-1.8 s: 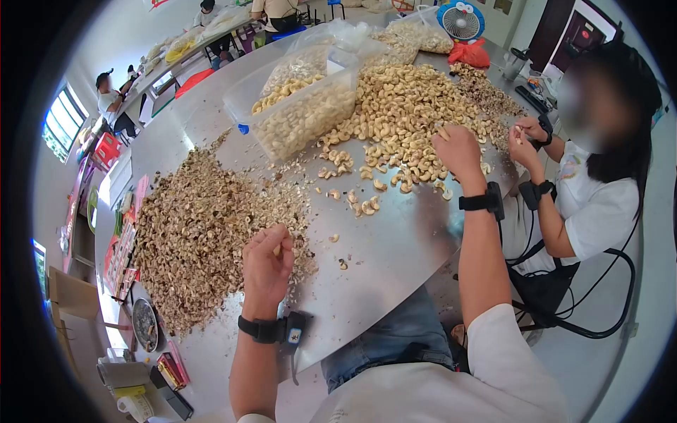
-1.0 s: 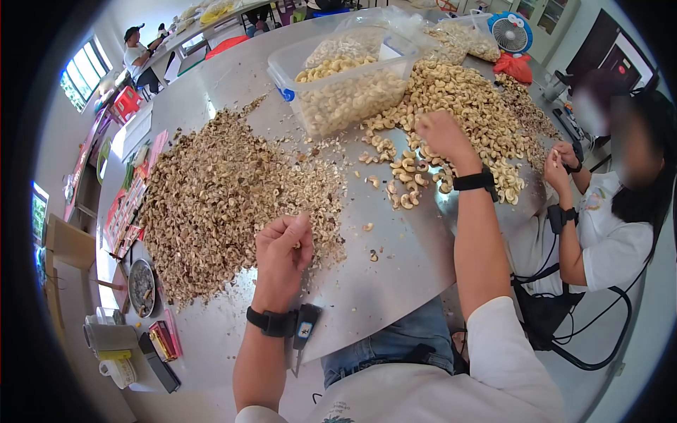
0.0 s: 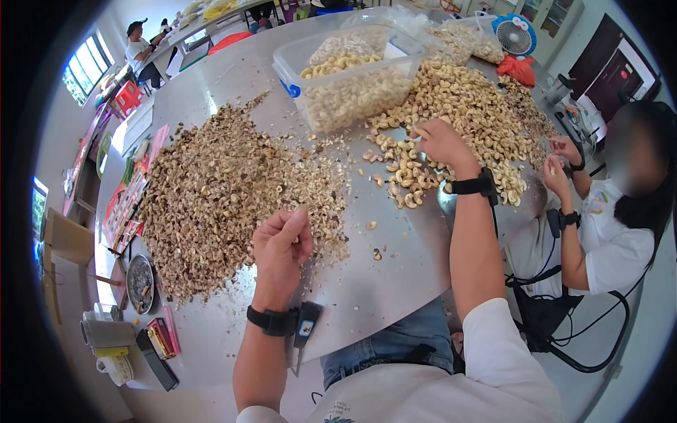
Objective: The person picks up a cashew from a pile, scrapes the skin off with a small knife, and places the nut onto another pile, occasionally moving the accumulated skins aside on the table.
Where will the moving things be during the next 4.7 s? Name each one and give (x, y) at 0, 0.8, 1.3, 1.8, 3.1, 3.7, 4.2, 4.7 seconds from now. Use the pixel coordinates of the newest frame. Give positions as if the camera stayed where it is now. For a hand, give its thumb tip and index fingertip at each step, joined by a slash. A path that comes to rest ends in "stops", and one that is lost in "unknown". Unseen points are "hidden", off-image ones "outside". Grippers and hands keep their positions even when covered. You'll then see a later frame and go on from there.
small wooden-handled knife: hidden (341, 190) (321, 197) (302, 204) hidden (309, 184) (312, 189) (306, 200)
pale cashew nut: (415, 135) (321, 215) (293, 206) (287, 204) (281, 202) (287, 204) stops
left hand: (298, 209)/(304, 226) (313, 221)/(318, 210) (293, 216)/(285, 205) (286, 213)/(274, 197) (282, 212)/(265, 187) (288, 217)/(271, 187) (284, 213)/(279, 199) (283, 215)/(276, 201)
right hand: (418, 142)/(415, 138) (327, 215)/(332, 218) (316, 201)/(328, 197) (313, 209)/(319, 205) (306, 200)/(316, 199) (306, 194)/(308, 196) (311, 199)/(314, 191) (310, 207)/(315, 201)

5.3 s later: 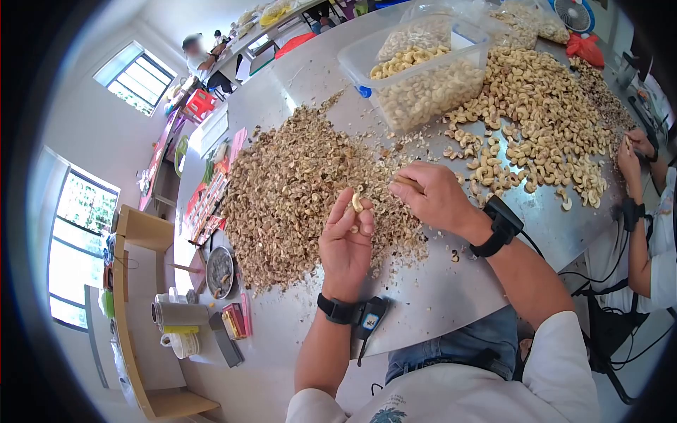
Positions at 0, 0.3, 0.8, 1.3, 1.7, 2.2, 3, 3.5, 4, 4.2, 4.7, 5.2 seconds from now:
small wooden-handled knife: (407, 183) (400, 191) hidden hidden hidden hidden (435, 161) (398, 192) (400, 197) (404, 203) (401, 195) (399, 197)
pale cashew nut: (357, 202) (357, 202) (355, 206) (357, 206) (361, 207) (357, 229) (354, 232) (353, 233) (351, 233) (349, 234) (349, 228) (350, 222)
cashew nut with skin patches: hidden hidden hidden hidden hidden hidden (421, 182) (378, 211) (378, 211) (376, 213) (368, 209) (371, 210)
left hand: (350, 209)/(349, 188) (356, 209)/(354, 193) (352, 209)/(353, 206) (354, 210)/(352, 206) (361, 213)/(353, 203) (345, 208)/(357, 209) (381, 219)/(377, 205) (380, 219)/(377, 208) (377, 220)/(377, 203) (376, 221)/(376, 206) (358, 214)/(361, 198) (368, 218)/(365, 196)
right hand: (396, 187)/(407, 186) (389, 198)/(402, 198) (385, 202)/(388, 199) (384, 205)/(389, 202) (407, 169)/(411, 176) (477, 145)/(476, 144) (420, 176)/(429, 182) (385, 206)/(386, 207) (383, 207)/(389, 216) (384, 205)/(390, 215) (381, 203)/(381, 209) (383, 209)/(383, 201)

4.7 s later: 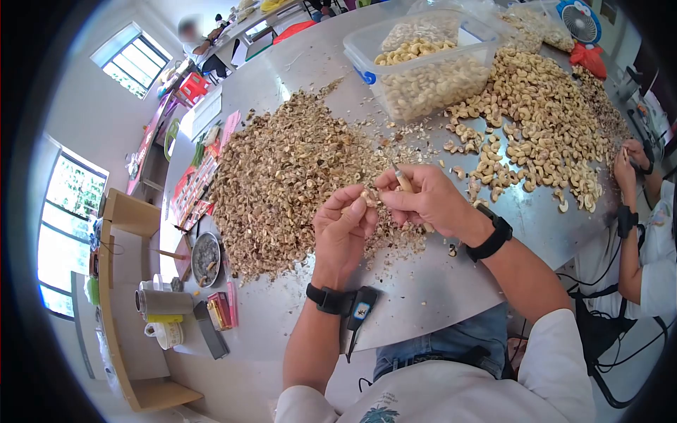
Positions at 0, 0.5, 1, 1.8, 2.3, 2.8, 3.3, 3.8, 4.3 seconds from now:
cashew nut with skin patches: (368, 198) (372, 198) (380, 208) (373, 198) (371, 196) (374, 198) (365, 194) (354, 189) (358, 192)
left hand: (358, 202)/(361, 186) (367, 206)/(366, 183) (375, 218)/(381, 200) (370, 207)/(371, 194) (373, 205)/(373, 193) (369, 204)/(373, 193) (361, 197)/(366, 188) (353, 195)/(358, 185) (360, 201)/(360, 189)
right hand: (384, 192)/(382, 197) (386, 197)/(385, 189) (391, 208)/(394, 214) (386, 197)/(384, 200) (385, 195)/(380, 195) (387, 197)/(383, 197) (385, 199)/(379, 196) (385, 193)/(385, 182) (383, 204)/(384, 196)

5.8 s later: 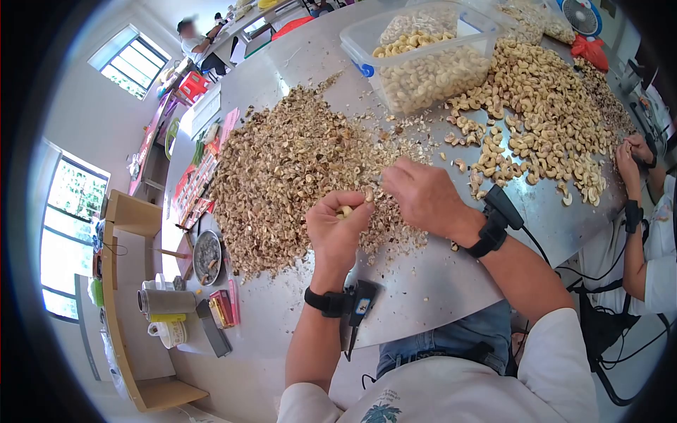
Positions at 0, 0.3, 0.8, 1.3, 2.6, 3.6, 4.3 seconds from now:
small wooden-handled knife: hidden hidden hidden (399, 181) (404, 181) (381, 194) hidden
pale cashew nut: (345, 211) (347, 211) (348, 213) (358, 216) hidden hidden hidden
left hand: (370, 205)/(363, 200) (367, 205)/(361, 202) (367, 206)/(362, 205) (377, 207)/(373, 206) (373, 203)/(375, 199) (356, 196)/(363, 190) (357, 195)/(365, 191)
right hand: (392, 186)/(395, 184) (387, 196)/(391, 193) (390, 185)/(397, 183) (382, 192)/(381, 195) (389, 195)/(385, 196) (392, 203)/(395, 196) (393, 187)/(397, 182)

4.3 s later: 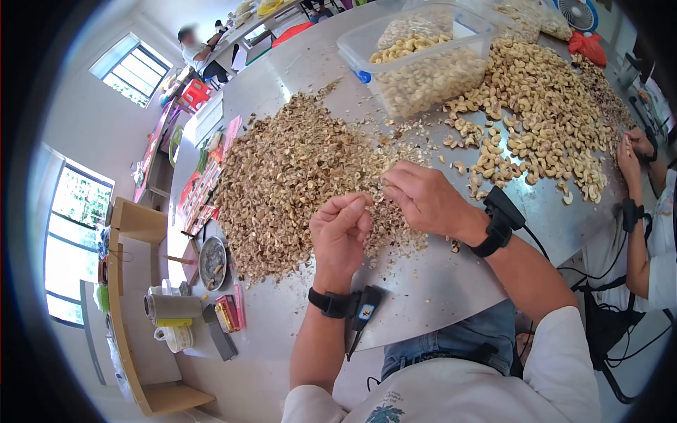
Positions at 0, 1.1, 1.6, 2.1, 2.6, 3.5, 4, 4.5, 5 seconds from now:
small wooden-handled knife: hidden (388, 167) (386, 178) (383, 178) (386, 175) (371, 183) (367, 189) (367, 185) (367, 181)
cashew nut with skin patches: (367, 196) (359, 185) (360, 196) (357, 192) (361, 196) (349, 189) stops
left hand: (356, 200)/(364, 196) (357, 197)/(360, 181) (363, 204)/(357, 190) (357, 200)/(356, 183) (364, 207)/(359, 188) (347, 196)/(345, 181) (341, 195)/(345, 179) stops
right hand: (392, 192)/(395, 187) (368, 184)/(366, 177) (369, 192)/(366, 190) (366, 191)/(370, 193) (370, 191)/(369, 193) (372, 194)/(379, 185) (371, 197)/(359, 183) (375, 198)/(356, 179) (373, 189)/(364, 172)

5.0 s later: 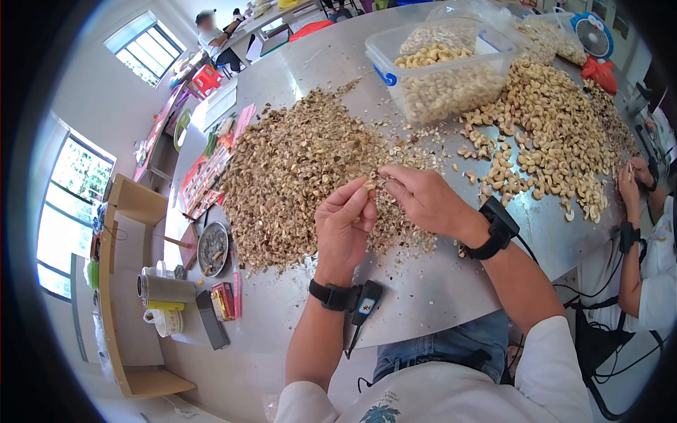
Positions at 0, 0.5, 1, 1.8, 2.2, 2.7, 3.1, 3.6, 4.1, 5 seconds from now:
right hand: (393, 188)/(385, 171) (389, 188)/(385, 173) (388, 197)/(379, 173) (387, 195)/(377, 176) (384, 197)/(375, 180) (386, 193)/(377, 180) (385, 192)/(372, 180) (385, 195)/(374, 182) stops

